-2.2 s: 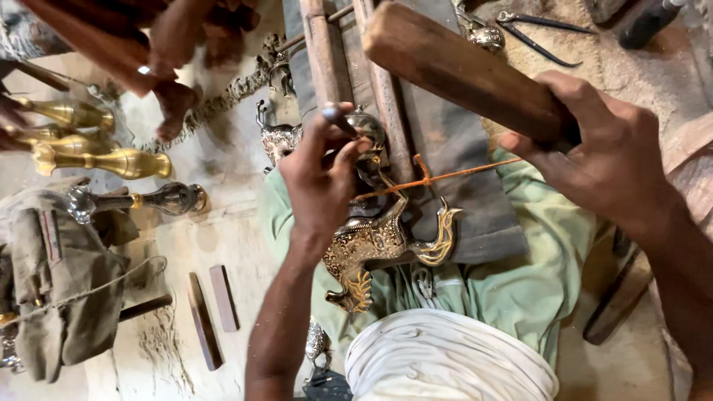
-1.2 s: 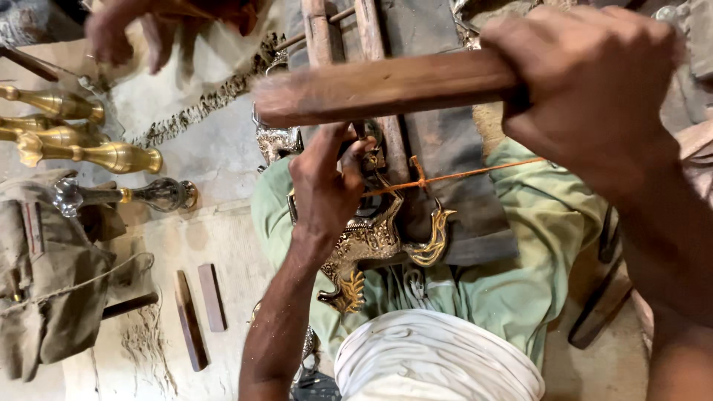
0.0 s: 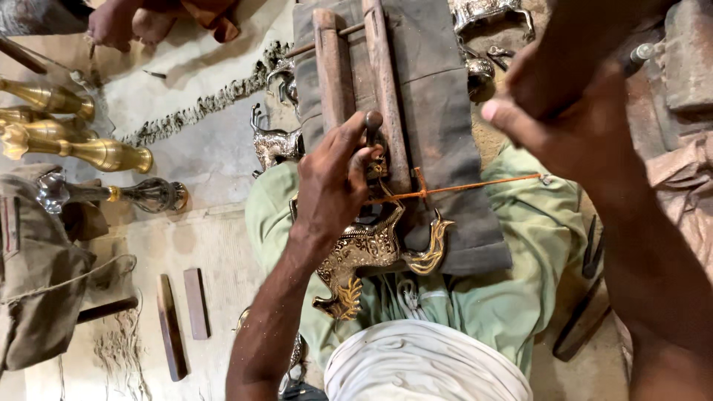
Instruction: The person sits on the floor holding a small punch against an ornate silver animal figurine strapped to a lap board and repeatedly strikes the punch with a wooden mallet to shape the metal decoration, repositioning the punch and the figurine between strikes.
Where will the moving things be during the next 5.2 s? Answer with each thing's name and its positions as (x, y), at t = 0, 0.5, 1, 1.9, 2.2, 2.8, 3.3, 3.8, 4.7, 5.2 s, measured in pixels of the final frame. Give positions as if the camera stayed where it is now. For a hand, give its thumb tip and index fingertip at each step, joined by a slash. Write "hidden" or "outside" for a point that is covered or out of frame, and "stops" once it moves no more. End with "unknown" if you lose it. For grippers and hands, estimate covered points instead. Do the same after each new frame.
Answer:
wooden stick mallet: (568, 50) (533, 108) (530, 117) (506, 6) (498, 10) (501, 55) (493, 65) (511, 73) (521, 74) (463, 15)
small metal punch: (372, 131) (375, 131) (377, 132) (352, 124) (353, 123) (355, 124) (357, 130) (364, 135) (343, 125) (344, 125)
left hand: (359, 155)/(367, 113) (345, 161)/(369, 108) (343, 164)/(375, 110) (350, 145)/(345, 102) (351, 144)/(347, 102) (349, 143)/(350, 104) (352, 148)/(351, 105) (344, 157)/(359, 110) (351, 145)/(341, 105) (351, 146)/(334, 104)
right hand: (496, 113)/(509, 90) (560, 128)/(563, 102) (556, 140)/(560, 108) (545, 37)/(522, 15) (541, 43)/(534, 9) (547, 43)/(525, 22) (537, 53)/(514, 28) (554, 83)/(541, 49) (557, 90)/(537, 40) (506, 12)/outside

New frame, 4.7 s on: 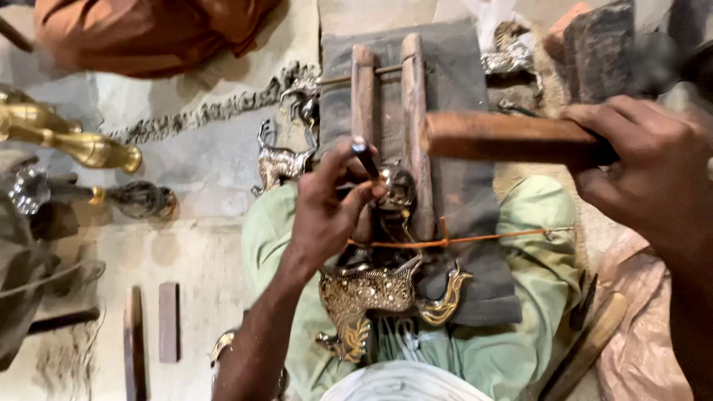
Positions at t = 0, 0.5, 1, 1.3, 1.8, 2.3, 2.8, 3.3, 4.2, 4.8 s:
wooden stick mallet: (546, 139) (504, 81) (508, 84) (539, 29) (539, 49) (546, 57) (536, 120) (513, 90) (504, 59) (499, 40)
right hand: (578, 159)/(566, 113) (545, 85)/(526, 53) (549, 101)/(529, 50) (537, 83)/(567, 20) (548, 88)/(572, 28) (551, 101)/(567, 57) (588, 130)/(563, 88) (534, 107)/(535, 56) (538, 77)/(519, 53) (549, 86)/(529, 66)

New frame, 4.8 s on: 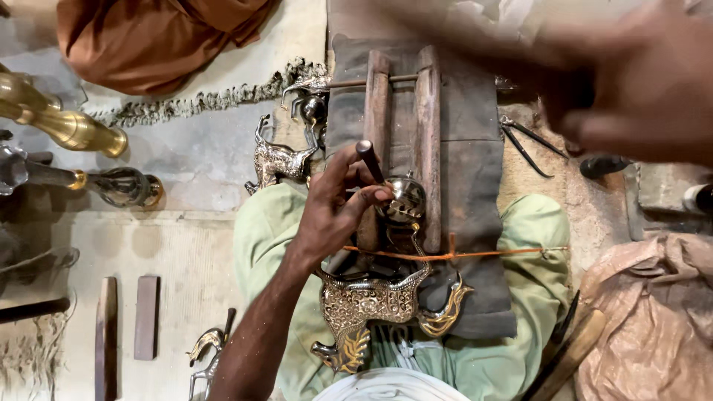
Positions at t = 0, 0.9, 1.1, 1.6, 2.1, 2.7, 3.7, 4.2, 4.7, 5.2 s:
wooden stick mallet: (518, 61) (532, 72) (551, 94) (550, 36) (530, 118) (532, 131) (489, 61) (488, 53) (485, 62) (495, 71)
left hand: (385, 191)/(377, 156) (382, 193)/(383, 157) (380, 194)/(382, 159) (389, 194)/(383, 153) (385, 191)/(387, 163) (383, 190)/(389, 166) (381, 187)/(374, 148) (376, 186)/(372, 155) (374, 188)/(364, 147) (373, 189)/(365, 147)
right hand: (562, 112)/(545, 90) (591, 117)/(564, 83) (609, 126)/(577, 88) (555, 129)/(567, 68) (571, 147)/(546, 91) (582, 163)/(547, 95) (520, 71)/(512, 33) (518, 56)/(510, 30) (524, 84)/(504, 32) (512, 73)/(519, 38)

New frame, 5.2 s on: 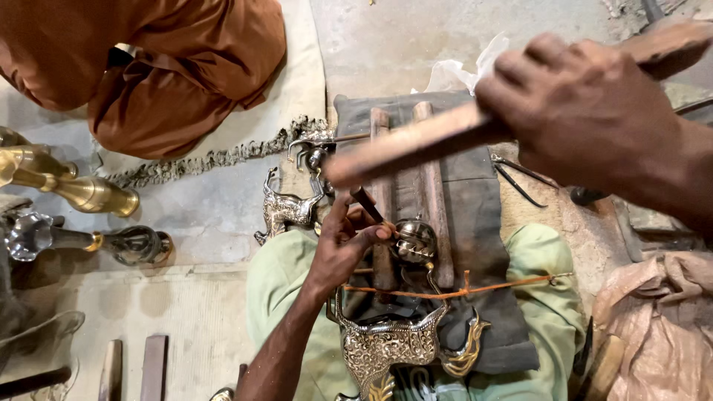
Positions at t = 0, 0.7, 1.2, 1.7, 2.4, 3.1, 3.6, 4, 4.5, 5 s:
wooden stick mallet: (485, 120) (490, 142) (488, 174) (505, 251) (458, 331) (451, 342) (480, 376) (512, 311) (499, 225) (491, 238)
small metal punch: (370, 207) (372, 216) (374, 223) (324, 216) (313, 262) outside (355, 393) (368, 297) (378, 304) (379, 312)
ornate silver horse figurine on a ball base: (391, 343) (391, 343) (391, 343) (391, 343) (386, 360) outside outside outside stops
left hand: (383, 231)/(371, 192) (382, 236)/(373, 199) (380, 237)/(379, 213) (338, 228)/(329, 211) (337, 274)/(318, 247) outside outside/(342, 394) (386, 315)/(371, 282) (383, 319)/(373, 288) (382, 326)/(375, 296)
right hand: (500, 122)/(502, 93) (511, 154)/(505, 117) (532, 164)/(514, 146) (535, 281)/(525, 233) (439, 365)/(435, 324) (418, 386)/(418, 353) (456, 395)/(457, 365) (499, 342)/(510, 302) (535, 263)/(519, 218) (543, 255)/(532, 212)

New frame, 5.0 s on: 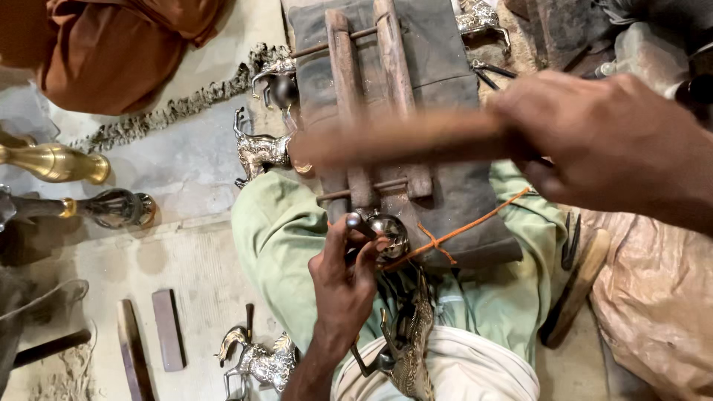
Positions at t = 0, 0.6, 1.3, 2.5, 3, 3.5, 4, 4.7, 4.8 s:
wooden stick mallet: (468, 136) (497, 147) (502, 157) (526, 183) (436, 107) (434, 104) (480, 140) (485, 160) (479, 165)
small metal punch: (364, 229) (367, 227) (368, 224) (335, 225) (347, 228) (349, 230) (351, 237) (358, 235) (358, 237)
left hand: (370, 243)/(358, 214) (374, 238)/(362, 212) (366, 241)/(360, 207) (355, 239)/(334, 214) (357, 242)/(344, 216) (363, 242)/(347, 219) (358, 246)/(353, 217) (358, 246)/(362, 222) (358, 246)/(364, 226)
right hand: (522, 144)/(510, 98) (540, 139)/(522, 115) (547, 170)/(535, 121) (555, 198)/(549, 151) (487, 143)/(462, 94) (489, 130)/(467, 79) (494, 143)/(464, 106) (520, 175)/(475, 129) (515, 177)/(475, 125)

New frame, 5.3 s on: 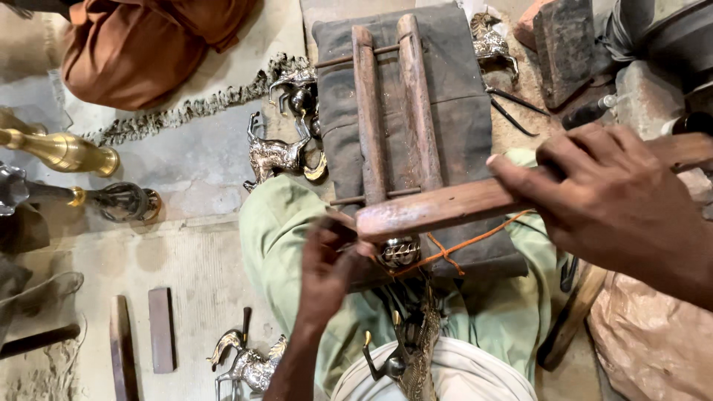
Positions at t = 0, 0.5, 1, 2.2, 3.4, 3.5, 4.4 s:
wooden stick mallet: (513, 192) (480, 155) (456, 132) (460, 137) (491, 177) (505, 182) (475, 279)
small metal punch: (343, 231) (354, 236) (354, 238) (358, 237) (365, 247) (373, 254) (431, 350)
ornate silver horse figurine on a ball base: (419, 338) (419, 338) (419, 338) (419, 338) (419, 338) (419, 338) (400, 263)
left hand: (360, 245)/(340, 212) (372, 243)/(357, 222) (372, 248)/(356, 229) (375, 249)/(362, 227) (364, 251)/(371, 232) (369, 247)/(376, 234) outside/(439, 349)
right hand: (538, 201)/(514, 161) (497, 162)/(503, 143) (492, 133)/(483, 121) (483, 149)/(480, 132) (526, 172)/(529, 152) (534, 178)/(529, 153) (441, 354)/(433, 323)

